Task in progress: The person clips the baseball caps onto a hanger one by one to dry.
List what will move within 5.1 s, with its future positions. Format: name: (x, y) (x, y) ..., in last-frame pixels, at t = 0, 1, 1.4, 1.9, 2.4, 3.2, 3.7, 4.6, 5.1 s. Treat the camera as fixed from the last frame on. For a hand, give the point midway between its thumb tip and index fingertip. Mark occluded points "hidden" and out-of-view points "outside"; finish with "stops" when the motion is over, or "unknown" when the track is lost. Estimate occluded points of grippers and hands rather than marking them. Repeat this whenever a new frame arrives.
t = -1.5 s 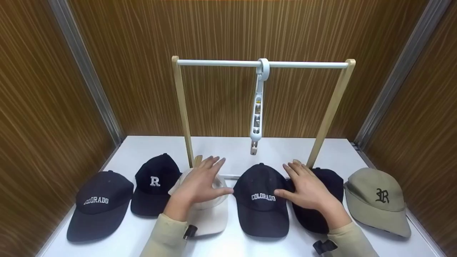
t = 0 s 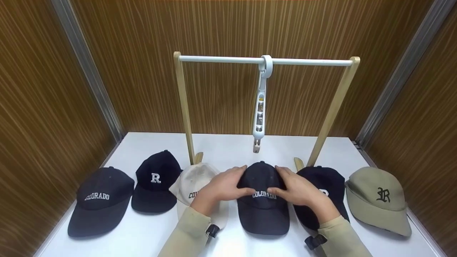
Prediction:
navy COLORADO baseball cap: (263, 198) (261, 201) (261, 203) (260, 206) (259, 208) (260, 208) (260, 204) (263, 195) (263, 194)
left hand: (256, 176) (259, 179) (258, 179) (256, 179) (256, 182) (257, 182) (258, 177) (261, 167) (262, 166)
right hand: (275, 175) (273, 177) (272, 178) (272, 183) (271, 186) (275, 185) (277, 178) (279, 169) (280, 168)

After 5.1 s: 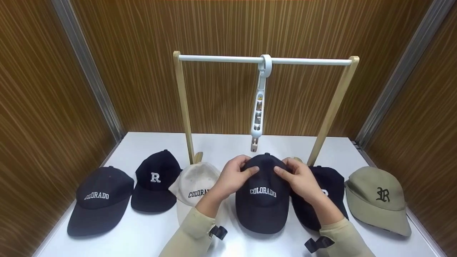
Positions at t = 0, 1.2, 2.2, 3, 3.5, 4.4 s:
right hand: (279, 168) (281, 166) (283, 164) (285, 160) (283, 147) (281, 108)

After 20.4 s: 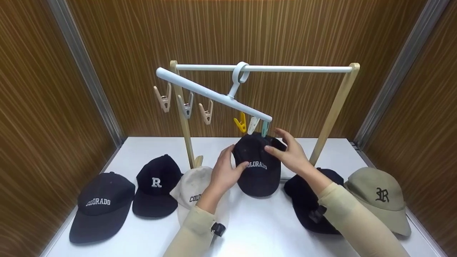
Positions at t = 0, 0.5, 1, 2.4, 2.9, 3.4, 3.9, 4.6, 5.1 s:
left hand: (244, 151) (244, 155) (248, 156) (277, 174) (287, 177) (292, 178) unknown
right hand: (275, 136) (279, 142) (286, 152) (314, 167) (322, 166) (327, 165) (326, 170) (327, 175) (326, 176)

